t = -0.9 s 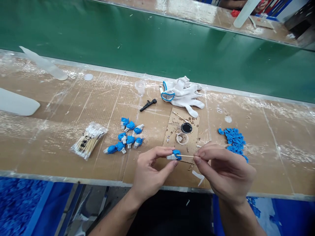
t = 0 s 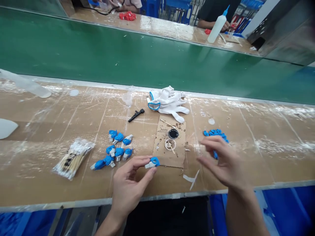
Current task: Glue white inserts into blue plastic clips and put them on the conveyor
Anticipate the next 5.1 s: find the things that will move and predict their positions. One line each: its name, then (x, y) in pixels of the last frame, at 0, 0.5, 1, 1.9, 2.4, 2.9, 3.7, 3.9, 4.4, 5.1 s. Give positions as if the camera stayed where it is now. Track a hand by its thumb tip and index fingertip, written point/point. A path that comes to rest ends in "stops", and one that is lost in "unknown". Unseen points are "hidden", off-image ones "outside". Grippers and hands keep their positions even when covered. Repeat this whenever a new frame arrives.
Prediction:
thin wooden swab stick: (172, 148) (172, 148) (172, 148) (172, 148) (172, 148) (172, 148) (169, 141) (179, 147) (171, 162) (172, 147)
blue clip with white insert: (153, 163) (160, 166) (172, 173) (178, 201) hidden hidden hidden hidden hidden hidden
blue clip with white insert: (127, 153) (127, 153) (127, 153) (127, 153) (127, 153) (135, 156) (149, 160) (153, 158) (160, 161) (150, 161)
small blue plastic cap: hidden hidden (180, 181) (182, 205) hidden hidden hidden hidden hidden hidden
left hand: (153, 167)/(152, 163) (162, 171)/(159, 163) (175, 184)/(173, 172) (174, 205)/(180, 208) (122, 159)/(125, 146) (127, 151)/(133, 146) (153, 164)/(148, 157) (157, 162)/(154, 155) (163, 165)/(158, 158) (153, 165)/(147, 161)
right hand: (199, 152)/(198, 143) (205, 131)/(202, 133) (183, 180)/(180, 185) (179, 231)/(165, 189) unknown

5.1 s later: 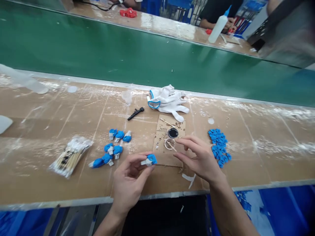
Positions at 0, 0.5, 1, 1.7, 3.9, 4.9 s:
thin wooden swab stick: (172, 146) (172, 147) (172, 147) (172, 147) (172, 147) (181, 142)
small translucent glue bottle: (27, 81) (27, 81) (27, 81) (27, 81) hidden (150, 142)
blue clip with white insert: (150, 160) (156, 166) (173, 172) (174, 180) hidden hidden
small blue plastic cap: hidden hidden (202, 175) (178, 184) hidden hidden
left hand: (153, 164)/(147, 160) (155, 170)/(151, 165) (173, 177)/(170, 173) (176, 188)/(177, 188) unknown
right hand: (182, 150)/(180, 143) (215, 148)/(210, 146) (202, 174)/(197, 167) (178, 182)/(180, 172) (177, 161)/(179, 152) (189, 141)/(189, 144)

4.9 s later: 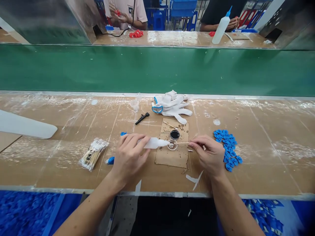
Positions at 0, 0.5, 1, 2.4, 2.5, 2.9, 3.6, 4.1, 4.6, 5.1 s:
thin wooden swab stick: (182, 143) (182, 142) (182, 143) (180, 144) (179, 145) (172, 144) (170, 144) (172, 144) (177, 143) (182, 143)
small translucent glue bottle: (154, 143) (157, 141) (160, 141) (157, 143) (155, 144) (132, 133) (91, 114) (94, 115) stops
blue clip with white insert: (123, 134) (123, 134) (123, 134) (123, 134) (123, 134) (123, 134) (123, 134) (134, 143) (148, 155) (161, 153)
left hand: (147, 144)/(151, 139) (148, 140)/(153, 137) (149, 139)/(155, 137) (151, 143)/(154, 140) (152, 144)/(153, 141) (139, 137)/(134, 131) (102, 122)/(96, 120) (121, 135)/(124, 133) (152, 157)/(152, 148) (164, 157)/(163, 150)
right hand: (189, 141)/(189, 145) (187, 142)/(189, 145) (188, 142)/(189, 145) (185, 144)/(185, 146) (183, 144)/(183, 146) (175, 145)/(173, 147) (174, 146)/(170, 147) (176, 143)/(174, 146) (181, 142)/(182, 142) (189, 140)/(194, 141)

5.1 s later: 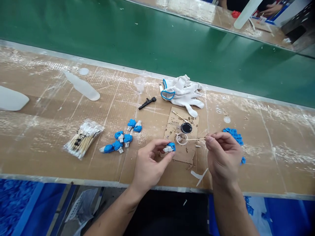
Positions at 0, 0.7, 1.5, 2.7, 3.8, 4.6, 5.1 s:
thin wooden swab stick: (195, 139) (188, 154) (187, 142) stops
blue clip with white insert: (170, 147) (176, 153) (167, 156) (189, 176) (199, 195) (223, 212) hidden
small blue plastic cap: hidden hidden hidden (192, 179) (199, 197) (225, 216) hidden
left hand: (173, 152)/(171, 144) (181, 158)/(178, 150) (170, 161)/(164, 153) (191, 181)/(193, 170) (189, 186)/(190, 194) (224, 221)/(213, 214) unknown
right hand: (205, 137)/(211, 139) (199, 154)/(206, 159) (213, 147)/(218, 135) (198, 180)/(193, 187) (191, 212)/(191, 184) outside/(212, 199) (269, 232)/outside

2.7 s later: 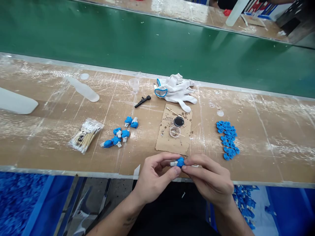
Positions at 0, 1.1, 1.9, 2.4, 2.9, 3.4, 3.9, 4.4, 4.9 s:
thin wooden swab stick: (177, 134) (177, 134) (177, 134) (177, 134) (177, 134) (178, 134) (180, 131) (185, 130) (183, 138)
blue clip with white insert: (179, 163) (185, 176) (205, 188) hidden hidden hidden hidden hidden hidden
blue clip with white insert: (125, 134) (125, 134) (125, 134) (125, 134) (125, 136) (125, 138) (152, 140) (160, 142) (170, 143)
small blue plastic cap: (183, 165) (186, 179) (208, 192) hidden hidden hidden hidden hidden hidden
left hand: (181, 167)/(184, 158) (177, 169)/(181, 179) (205, 195)/(202, 195) unknown
right hand: (188, 167)/(182, 170) (178, 190)/(178, 167) (203, 210)/(196, 178) (266, 220)/(275, 226) (260, 147)/(254, 149) (185, 136)/(179, 139) (185, 130)/(186, 130) (190, 129)/(195, 129) (192, 138)/(201, 137)

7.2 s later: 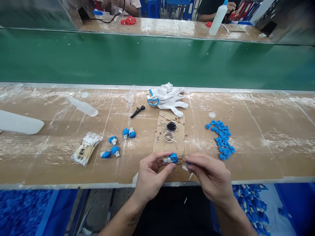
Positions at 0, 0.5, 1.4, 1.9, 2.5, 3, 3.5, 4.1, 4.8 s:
thin wooden swab stick: (171, 138) (171, 138) (171, 138) (171, 138) (171, 138) (168, 136) (176, 135) (176, 135) (170, 144)
blue clip with white insert: (132, 134) (132, 134) (132, 134) (132, 139) (132, 149) (143, 145) (149, 143) (152, 143) (157, 146)
small blue plastic cap: (188, 164) (177, 168) hidden hidden hidden hidden hidden hidden hidden
left hand: (176, 165)/(174, 153) (176, 172)/(178, 159) (176, 173)/(174, 155) (131, 131)/(138, 132) (137, 151)/(134, 140) (147, 149)/(146, 140) (152, 146)/(149, 140) (157, 147)/(156, 138) (160, 150)/(160, 143)
right hand: (187, 165)/(182, 162) (179, 168)/(177, 159) unknown

